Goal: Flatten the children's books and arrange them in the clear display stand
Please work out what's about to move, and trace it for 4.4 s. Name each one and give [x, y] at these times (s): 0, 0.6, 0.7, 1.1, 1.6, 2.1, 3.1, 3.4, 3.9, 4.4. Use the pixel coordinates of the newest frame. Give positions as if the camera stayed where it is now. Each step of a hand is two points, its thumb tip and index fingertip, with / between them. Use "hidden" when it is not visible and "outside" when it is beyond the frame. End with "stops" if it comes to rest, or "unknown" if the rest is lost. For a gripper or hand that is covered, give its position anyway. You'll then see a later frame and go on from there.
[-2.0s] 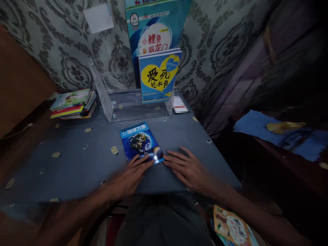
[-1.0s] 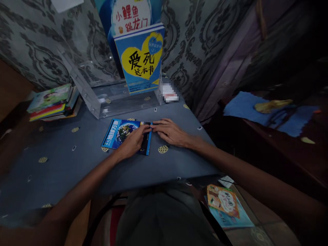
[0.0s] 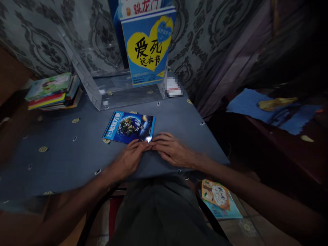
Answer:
blue book with Earth cover: [130, 127] [127, 131] [128, 132] [127, 135] [133, 130] [137, 120] [144, 134] [143, 134] [144, 127] [141, 89]
left hand: [139, 154]/[153, 148] [134, 156]/[144, 150] [128, 152]/[135, 145] [116, 135]/[110, 125] [123, 125]/[122, 119] [130, 122]/[130, 115] [135, 143]/[143, 135] [134, 142]/[142, 135] [136, 134]/[139, 124] unknown
right hand: [158, 152]/[149, 153] [149, 132]/[143, 129] [150, 137]/[144, 135] [144, 139]/[140, 138] [144, 132]/[143, 121] [159, 111]/[151, 110] [157, 125]/[150, 119] [159, 152]/[149, 138] [163, 131]/[152, 124] [161, 89]/[155, 84]

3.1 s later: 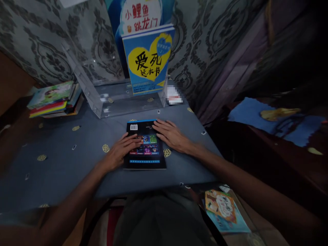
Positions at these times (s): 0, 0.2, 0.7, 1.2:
blue book with Earth cover: [145, 143] [143, 143] [144, 138] [140, 100]
left hand: [134, 153]/[143, 145] [133, 152]/[142, 145] [135, 146]/[138, 134] unknown
right hand: [157, 134]/[150, 127] [159, 164]/[149, 148] [163, 141]/[152, 134] [160, 100]/[155, 95]

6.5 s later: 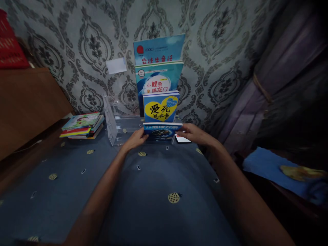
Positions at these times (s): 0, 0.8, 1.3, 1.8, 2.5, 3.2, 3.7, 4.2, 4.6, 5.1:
green book with girl on cover: [81, 122] [81, 122] [81, 121] [80, 121] [81, 123] [81, 127] [81, 138] [89, 159] [98, 166] [114, 176]
left hand: [147, 135]/[150, 132] [117, 132]/[122, 130] [96, 126]/[91, 121] [94, 125]/[92, 124] [88, 132]/[89, 132] [83, 130]/[78, 128] [78, 150]/[76, 143] [84, 171]/[83, 163] [95, 180]/[95, 173] [106, 193]/[108, 187]
right hand: [174, 133]/[169, 130] [185, 127]/[180, 128] [151, 143]/[141, 147] [135, 174]/[130, 180] [135, 174]/[128, 179] [135, 173]/[129, 179] [135, 173]/[129, 179] [134, 173]/[129, 179] [134, 171]/[127, 175] [129, 174]/[124, 170]

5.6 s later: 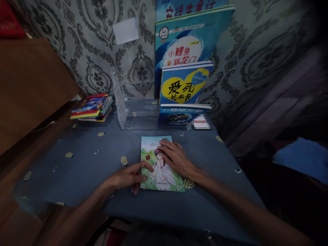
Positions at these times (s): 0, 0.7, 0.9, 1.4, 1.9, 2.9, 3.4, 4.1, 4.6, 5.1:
green book with girl on cover: [161, 164] [167, 163] stops
left hand: [152, 178]/[152, 173] [149, 142]/[151, 140] [148, 143]/[151, 141] [149, 144]/[153, 143] [150, 144]/[153, 143] [150, 143]/[155, 140] [161, 142]/[170, 140] [169, 143]/[178, 142] [171, 149]/[182, 150] [172, 161]/[186, 164]
right hand: [162, 154]/[156, 149] [168, 151]/[163, 146] [167, 150]/[161, 146] [151, 150]/[147, 137] [155, 150]/[155, 138] [181, 138]/[175, 132] stops

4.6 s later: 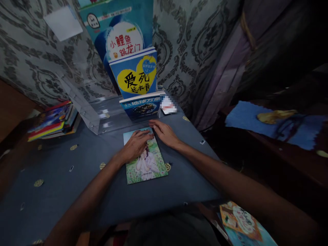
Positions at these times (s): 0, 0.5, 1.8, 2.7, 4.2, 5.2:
left hand: [145, 142]/[155, 139] [148, 153]/[160, 151] [119, 141]/[123, 133] [119, 142]/[124, 135] [150, 175]/[161, 168] [131, 144]/[132, 135]
right hand: [153, 126]/[147, 121] [153, 126]/[147, 121] [131, 146]/[121, 146] [139, 178]/[125, 181] [173, 181]/[161, 177] [165, 170]/[154, 166]

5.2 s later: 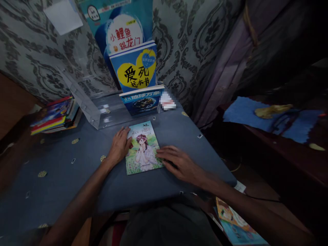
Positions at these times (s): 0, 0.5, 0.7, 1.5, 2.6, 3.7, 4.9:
left hand: [131, 138]/[131, 129] [130, 137]/[130, 129] [128, 136]/[128, 128] [139, 132]/[147, 124] [142, 134]/[151, 126] [146, 148]/[157, 141] [148, 171]/[164, 167]
right hand: [163, 161]/[153, 157] [150, 136]/[145, 131] [147, 134]/[143, 131] [152, 130]/[145, 126] [156, 132]/[147, 130] [169, 147]/[168, 154] [176, 169]/[176, 180]

